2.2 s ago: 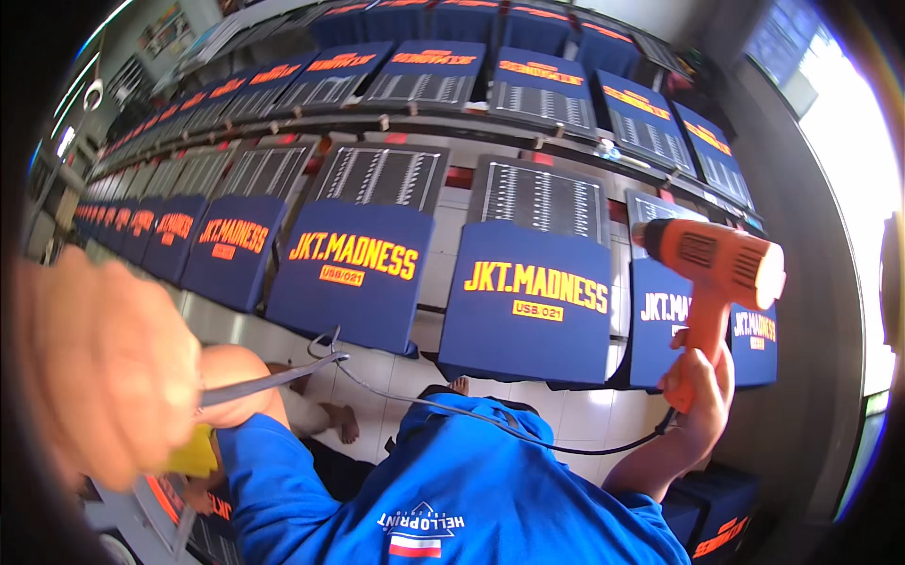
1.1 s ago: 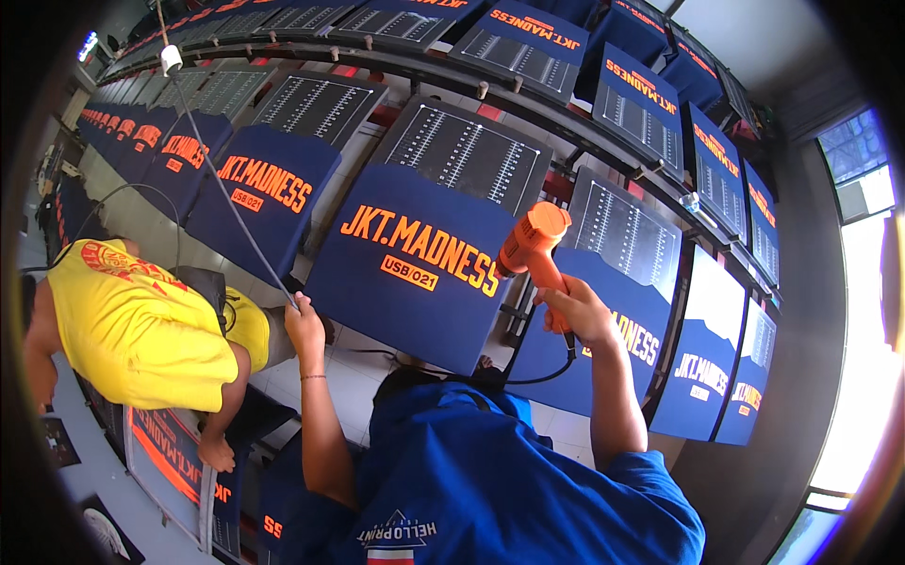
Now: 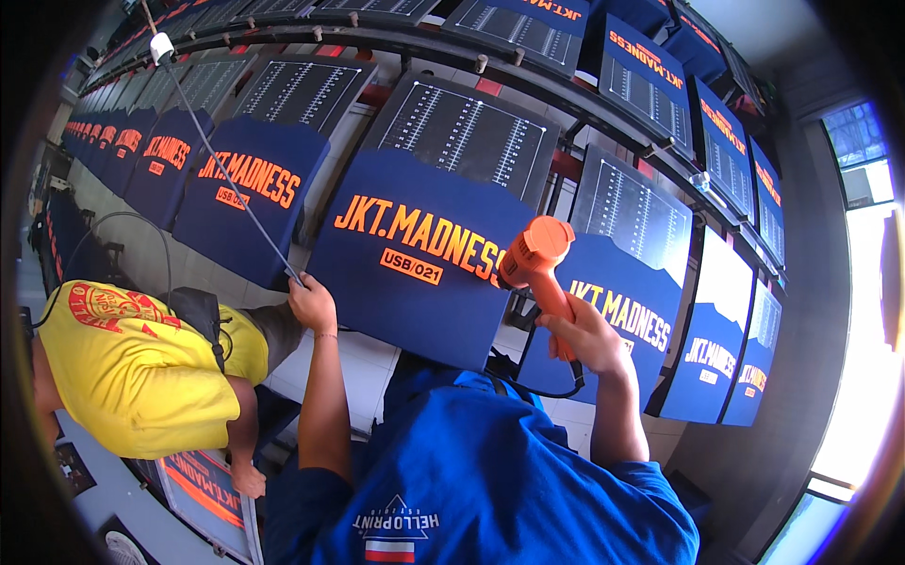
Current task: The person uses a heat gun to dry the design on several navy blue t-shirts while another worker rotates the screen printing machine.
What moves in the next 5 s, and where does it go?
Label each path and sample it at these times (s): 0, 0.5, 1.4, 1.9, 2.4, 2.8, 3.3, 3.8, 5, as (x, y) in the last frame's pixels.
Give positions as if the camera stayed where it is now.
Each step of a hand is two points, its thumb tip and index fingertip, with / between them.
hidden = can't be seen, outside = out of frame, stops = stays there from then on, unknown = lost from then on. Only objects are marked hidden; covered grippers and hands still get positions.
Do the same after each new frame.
orange heat gun: (540, 261) (524, 258) (516, 222) (514, 220) (497, 210) (482, 242) (475, 238) (485, 210) (442, 223)
grey power cord: (290, 271) (293, 271) (290, 288) (291, 289) (291, 289) (293, 289) (295, 289) (296, 289) (290, 264)
left hand: (302, 273)/(300, 278) (302, 272)/(299, 274) (299, 288)/(301, 287) (300, 291)/(306, 288) (299, 291)/(307, 289) (301, 291)/(309, 289) (304, 290)/(309, 289) (305, 289)/(310, 289) (295, 271)/(296, 273)
right hand: (545, 318)/(543, 315) (531, 315)/(529, 308) (520, 274)/(519, 273) (514, 272)/(516, 271) (497, 264)/(501, 263) (490, 299)/(497, 297) (483, 295)/(487, 290) (486, 260)/(491, 258) (455, 279)/(461, 278)

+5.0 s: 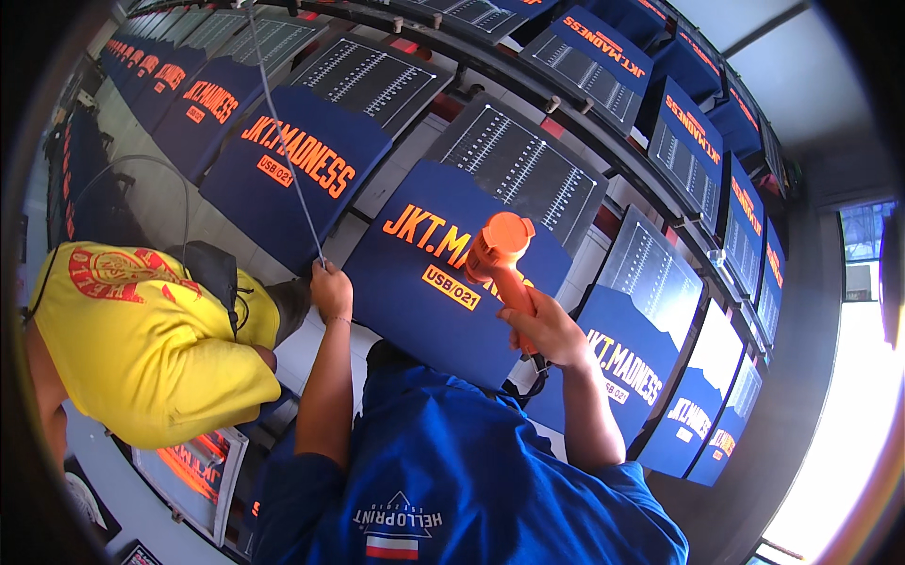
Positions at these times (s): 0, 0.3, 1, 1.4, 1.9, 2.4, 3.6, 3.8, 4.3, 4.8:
orange heat gun: (502, 258) (516, 252) (517, 235) (493, 253) (506, 221) (474, 242) (476, 207) (473, 210) (448, 229) (430, 214)
right hand: (505, 314)/(506, 312) (517, 304)/(520, 302) (522, 289)/(523, 287) (506, 309)/(507, 307) (511, 273)/(509, 270) (488, 297)/(489, 294) (481, 259)/(484, 257) (480, 262)/(482, 259) (462, 283)/(466, 278) (447, 266)/(451, 266)

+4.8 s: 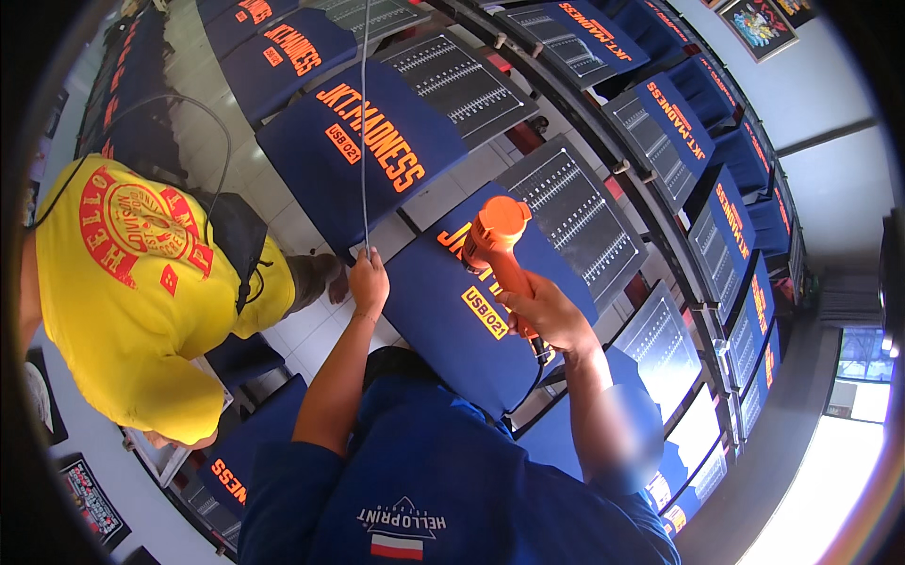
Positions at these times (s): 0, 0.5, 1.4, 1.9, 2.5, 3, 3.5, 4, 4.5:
orange heat gun: (498, 242) (526, 225) (503, 216) (486, 220) (489, 214) (494, 204) (461, 210) (495, 267) (500, 285)
right hand: (501, 296)/(502, 296) (520, 274)/(522, 271) (502, 263)/(502, 263) (486, 271)/(488, 272) (493, 266)/(495, 266) (496, 252)/(495, 253) (468, 264)/(472, 266) (495, 319)/(500, 324) (492, 341)/(494, 340)

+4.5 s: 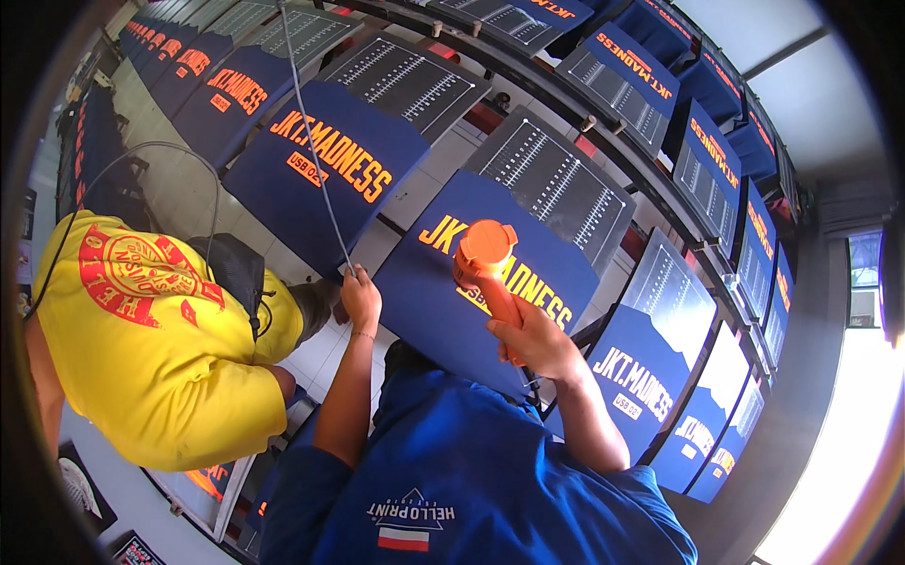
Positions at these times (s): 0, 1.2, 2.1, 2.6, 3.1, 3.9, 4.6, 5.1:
orange heat gun: (486, 267) (520, 287) (545, 310) (576, 350) (673, 400) (659, 348) (645, 368) (650, 374)
grey power cord: (348, 260) (348, 257) (345, 257) (361, 293) (442, 314) (447, 321) stops
left hand: (357, 263)/(359, 268) (356, 261)/(360, 267) (354, 263)/(355, 265) (374, 312)/(362, 296) (457, 327)/(447, 313) (457, 337)/(437, 325) stops
right hand: (491, 324)/(494, 323) (520, 340)/(522, 336) (544, 361)/(545, 356) (573, 408)/(565, 389) (660, 451)/(657, 440) (656, 392)/(649, 392) (650, 414)/(646, 414) (653, 418)/(649, 419)

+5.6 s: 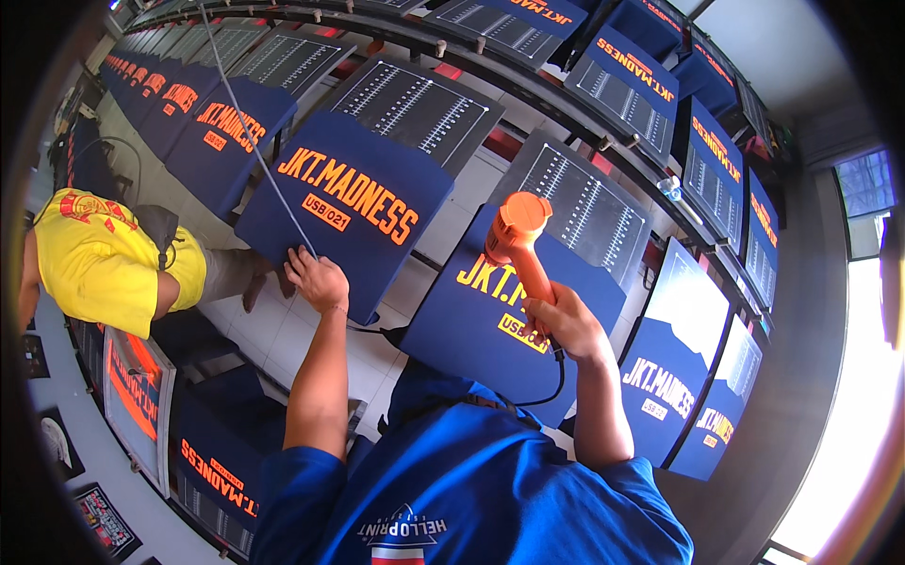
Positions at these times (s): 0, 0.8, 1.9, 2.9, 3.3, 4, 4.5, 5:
orange heat gun: (518, 237) (540, 248) (530, 278) (561, 260) (564, 282) (568, 300) (573, 307) (592, 283)
grey power cord: (308, 244) (306, 244) hidden (313, 291) (377, 341) (386, 245) (461, 144) (463, 123)
right hand: (526, 303)/(527, 308) (545, 311)/(543, 313) (541, 342)/(540, 344) (561, 320)/(559, 322) (566, 342)/(563, 344) (560, 361)/(558, 365) (563, 367)/(560, 368) (574, 337)/(569, 339)

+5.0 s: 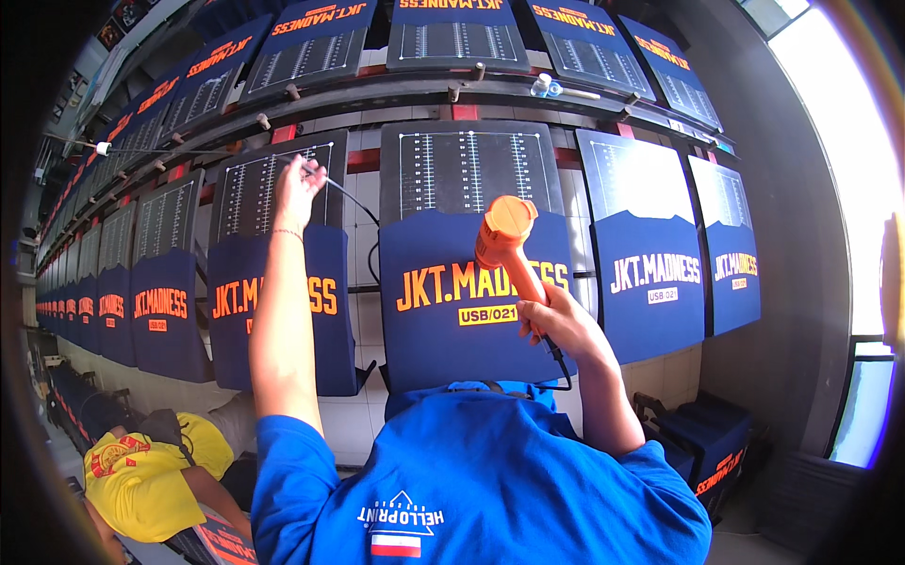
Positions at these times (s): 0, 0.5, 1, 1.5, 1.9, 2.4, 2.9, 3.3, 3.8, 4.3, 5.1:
orange heat gun: (506, 242) (522, 275) (526, 253) (533, 254) (548, 242) (545, 266) (557, 277) (569, 250) (568, 253) (571, 280) (581, 253)
grey power cord: (318, 174) (362, 289) (349, 327) stops
left hand: (297, 157)/(305, 161) (385, 286)/(380, 305) (379, 327)/(379, 316) (380, 344)/(372, 336) (378, 337)/(360, 336) stops
right hand: (519, 304)/(520, 304) (536, 336)/(538, 337) (537, 313)/(537, 316) (552, 313)/(553, 316) (566, 296)/(566, 300) (572, 320)/(573, 325) (582, 330)/(582, 330) (584, 304)/(582, 304) (584, 308)/(580, 311) (591, 335)/(587, 332) (595, 306)/(591, 309)

